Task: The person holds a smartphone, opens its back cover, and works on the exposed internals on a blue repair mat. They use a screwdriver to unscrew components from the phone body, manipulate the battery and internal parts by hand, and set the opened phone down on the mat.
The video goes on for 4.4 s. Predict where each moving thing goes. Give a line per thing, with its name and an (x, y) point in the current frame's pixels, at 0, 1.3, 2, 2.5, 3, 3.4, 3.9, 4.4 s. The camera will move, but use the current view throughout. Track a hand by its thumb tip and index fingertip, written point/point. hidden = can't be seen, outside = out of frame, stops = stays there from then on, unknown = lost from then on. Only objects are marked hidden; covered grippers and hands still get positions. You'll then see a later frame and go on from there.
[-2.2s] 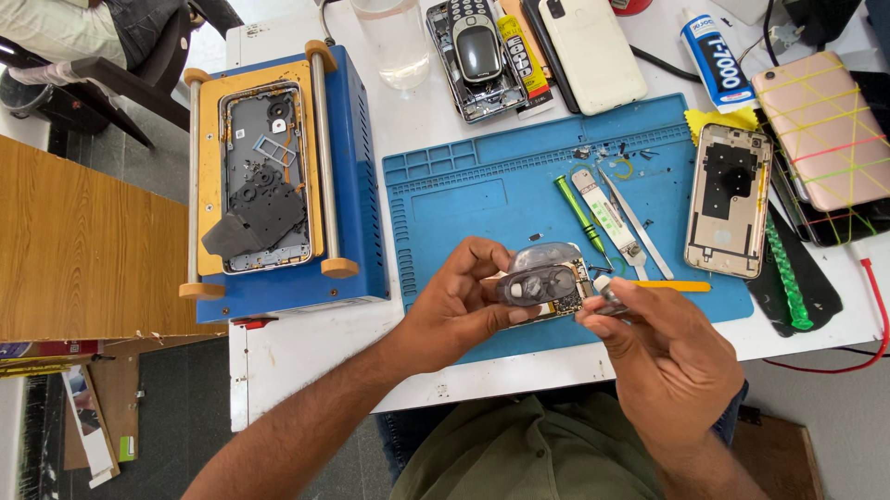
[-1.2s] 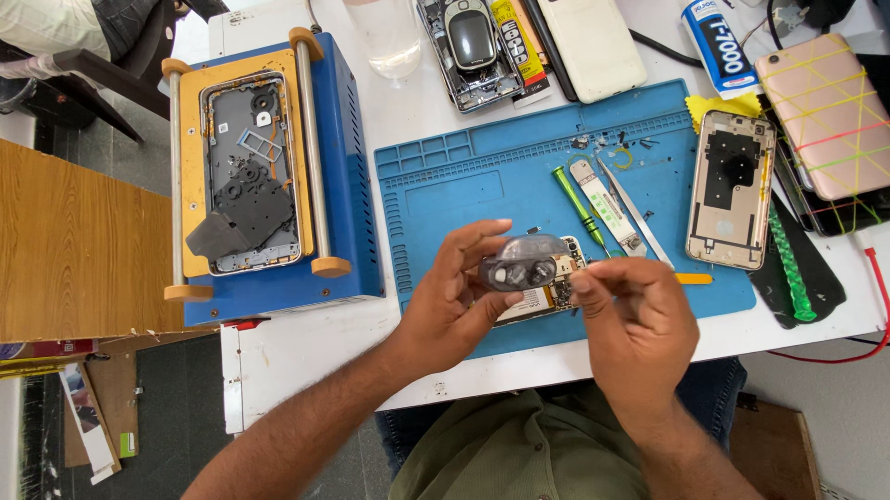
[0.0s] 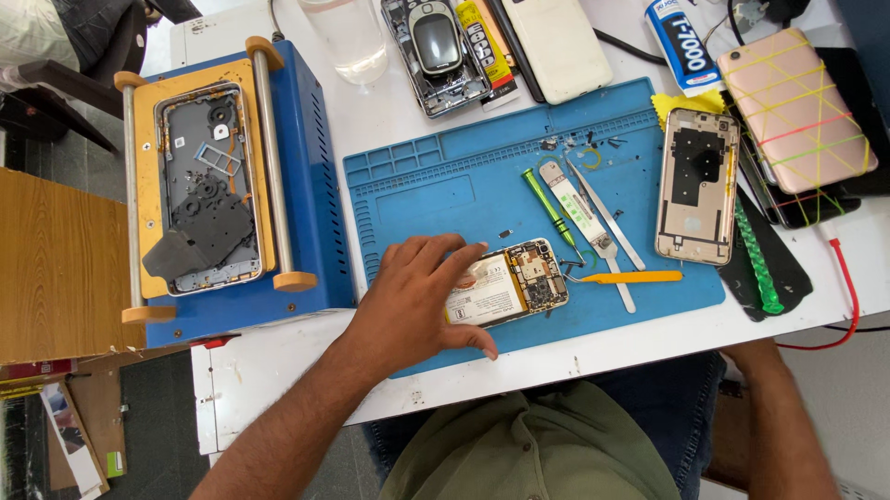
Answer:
black smartphone: (854, 100) (841, 98) (866, 175) (728, 338) (568, 288) (592, 307) (592, 309) (598, 312)
pink phone wrapped in rubber bands: (797, 110) (788, 104) (766, 118) stops
left hand: (493, 361)/(479, 249) (491, 340)/(491, 250) (489, 343)/(493, 254) (541, 365)/(557, 299) (515, 295)/(556, 259) (524, 311)/(562, 272) (525, 312)/(568, 271) (531, 311)/(579, 277)
right hand: (671, 286)/(688, 265) (782, 141)/(794, 128) (801, 229)/(887, 206) (636, 364)/(765, 267) (583, 361)/(637, 270) (605, 331)/(684, 256) (604, 356)/(647, 292) (601, 369)/(644, 287)

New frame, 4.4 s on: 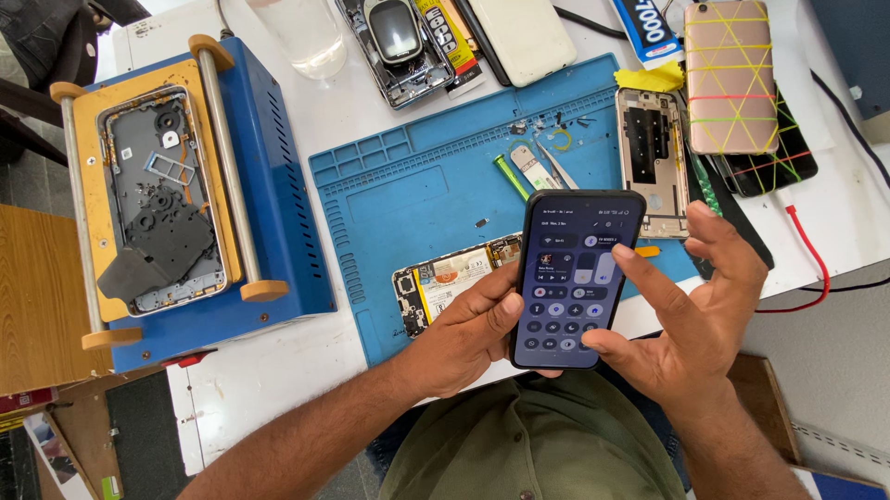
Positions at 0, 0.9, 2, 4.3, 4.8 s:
left hand: (514, 291)/(560, 253) (509, 290)/(554, 251) (523, 306)/(566, 279) (473, 314)/(475, 250) (470, 311)/(473, 242)
right hand: (586, 341)/(623, 256) (593, 333)/(644, 241) (591, 299)/(645, 236) unknown

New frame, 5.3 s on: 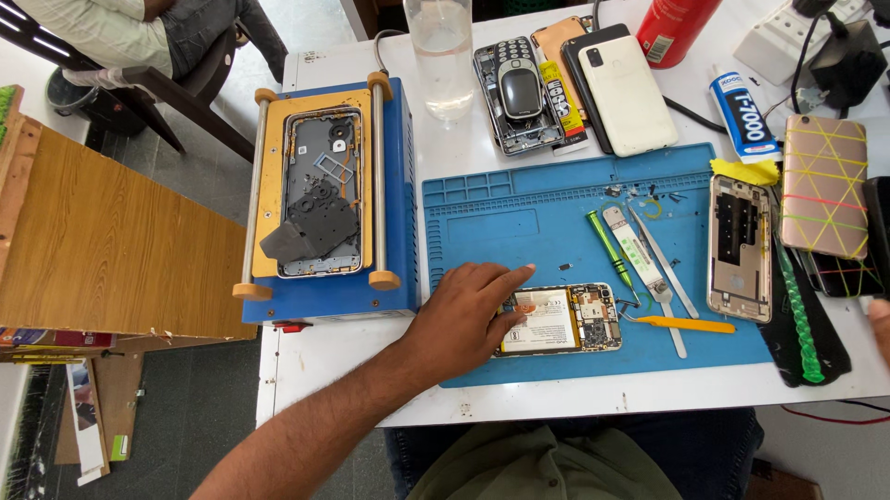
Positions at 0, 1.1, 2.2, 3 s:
left hand: (521, 317)/(528, 268) (505, 285)/(519, 249) (514, 290)/(512, 290) (540, 391)/(545, 295)
right hand: (815, 351)/(851, 311) (538, 321)/(535, 301) (598, 299)/(587, 278) (652, 339)/(647, 322)

